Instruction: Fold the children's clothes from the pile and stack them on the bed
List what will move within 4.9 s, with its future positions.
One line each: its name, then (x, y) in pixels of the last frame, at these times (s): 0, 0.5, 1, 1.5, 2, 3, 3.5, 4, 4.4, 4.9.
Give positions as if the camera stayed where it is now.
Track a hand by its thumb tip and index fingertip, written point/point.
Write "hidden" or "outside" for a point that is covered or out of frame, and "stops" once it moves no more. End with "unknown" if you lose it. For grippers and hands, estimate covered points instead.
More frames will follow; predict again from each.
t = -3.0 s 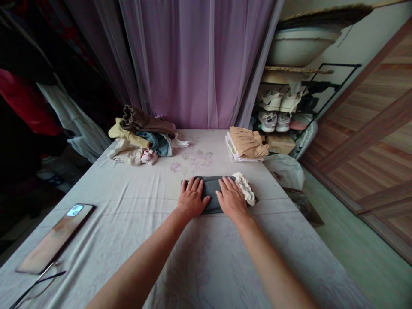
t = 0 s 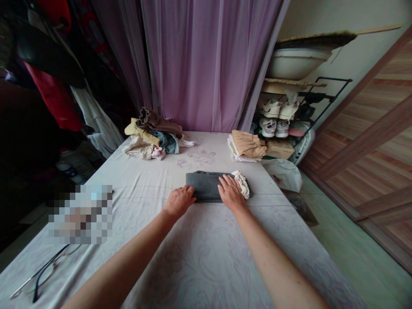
dark grey leggings with cream ruffles: (211, 186) (211, 186) (211, 186) (211, 186) (217, 186) (215, 163) (219, 148) (219, 146) (219, 147) (217, 143)
left hand: (194, 198)/(191, 196) (187, 199)/(192, 191) (185, 198)/(192, 191) (207, 187)/(204, 175) (197, 182)/(190, 171) (198, 147)/(199, 142) (200, 160)/(197, 152) (199, 165)/(198, 160) stops
right hand: (220, 185)/(218, 178) (220, 185)/(218, 178) (220, 185)/(219, 178) (219, 185)/(218, 177) (237, 178)/(242, 168) (233, 171)/(235, 168) (221, 155)/(227, 154) (222, 156)/(230, 156) (228, 155)/(227, 159) (227, 142)/(227, 144)

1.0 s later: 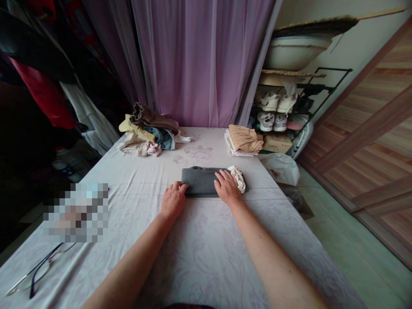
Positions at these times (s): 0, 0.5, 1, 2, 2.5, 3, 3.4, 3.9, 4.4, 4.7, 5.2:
dark grey leggings with cream ruffles: (208, 182) (208, 182) (213, 182) (211, 159) (215, 143) (215, 142) (215, 142) (213, 138) (214, 126) (215, 128) (215, 140)
left hand: (181, 194)/(188, 187) (203, 182)/(200, 171) (193, 178)/(187, 167) (194, 143)/(195, 137) (197, 156)/(194, 149) (195, 161)/(194, 156) stops
right hand: (216, 181)/(215, 173) (216, 181)/(214, 173) (233, 173)/(238, 163) (229, 166)/(231, 163) (218, 151)/(224, 149) (219, 151)/(227, 151) (224, 150)/(224, 155) (223, 138)/(224, 139) (226, 107)/(226, 108) (222, 130)/(222, 130) (219, 144)/(222, 145)

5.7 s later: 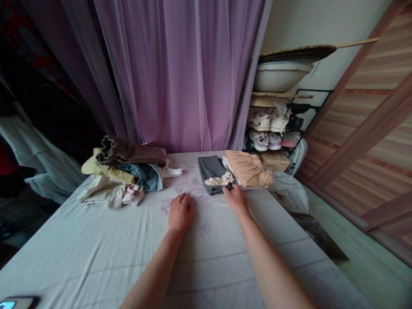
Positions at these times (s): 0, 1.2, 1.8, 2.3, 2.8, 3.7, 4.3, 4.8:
brown pants with flower appliques: (132, 153) (132, 153) (132, 153) (132, 153) (132, 153) (132, 153) (140, 155) (156, 146)
left hand: (190, 204)/(191, 198) (191, 204)/(192, 200) (195, 206)/(192, 196) (190, 225)/(186, 210) (184, 250)/(180, 230) (129, 186)/(125, 175) (127, 161)/(120, 157) (139, 109)/(141, 107)
right hand: (223, 188)/(228, 185) (210, 196)/(210, 185) (216, 227)/(212, 217) (217, 229)/(208, 225) (220, 234)/(212, 231) stops

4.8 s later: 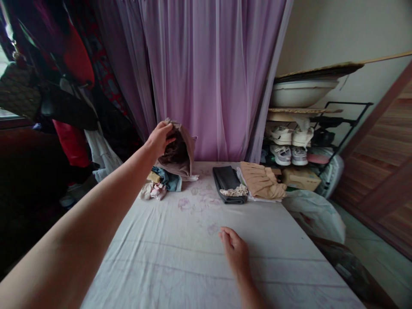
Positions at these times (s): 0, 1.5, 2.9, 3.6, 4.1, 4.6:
brown pants with flower appliques: (179, 153) (214, 231) (223, 216) (226, 222) (199, 224) (193, 229)
left hand: (171, 126)/(172, 125) (172, 210)/(185, 200) (182, 192)/(175, 176) unknown
right hand: (224, 231)/(218, 230) (261, 240)/(251, 221) (276, 231)/(262, 226) (277, 235)/(270, 227) (262, 221)/(257, 218) unknown

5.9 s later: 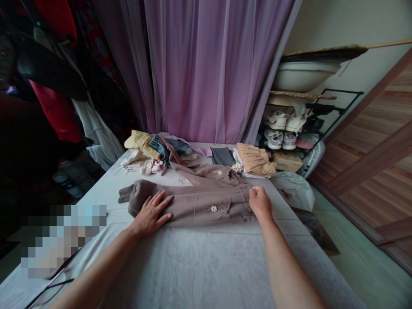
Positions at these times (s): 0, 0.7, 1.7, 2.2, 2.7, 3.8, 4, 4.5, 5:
brown pants with flower appliques: (203, 197) (208, 198) (201, 196) (199, 200) (199, 195) (202, 192) (203, 193) (203, 193) (201, 189)
left hand: (170, 215)/(172, 198) (182, 219)/(186, 221) (119, 189)/(117, 188) (160, 199)/(164, 192) (216, 221)/(217, 210) (219, 223)/(220, 207) (219, 223)/(220, 206) (219, 224)/(220, 206) (212, 210)/(207, 197)
right hand: (249, 190)/(248, 189) (254, 199)/(261, 191) (261, 208)/(264, 204) (253, 192)/(251, 187) (214, 166)/(216, 168) (219, 157)/(223, 156) (216, 157)/(223, 161) (218, 160)/(221, 156) (244, 196)/(245, 191)

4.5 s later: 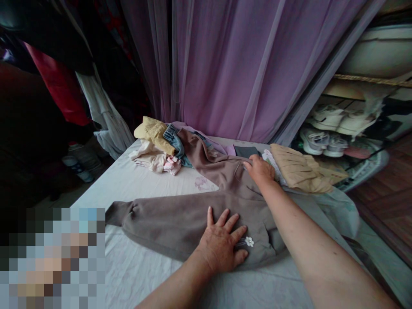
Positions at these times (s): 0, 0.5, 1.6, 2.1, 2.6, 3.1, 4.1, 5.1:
left hand: (251, 255)/(249, 227) (238, 231)/(231, 209) (238, 230)/(229, 209) (185, 223)/(182, 205) (213, 245)/(209, 222) (176, 218)/(173, 203) (171, 208)/(170, 208) (151, 202)/(150, 194)
right hand: (246, 162)/(250, 158) (288, 222)/(285, 211) (254, 236)/(251, 220) (255, 236)/(253, 221) (257, 237)/(254, 222) (257, 237)/(254, 223) (258, 237)/(254, 224) (302, 238)/(294, 236)

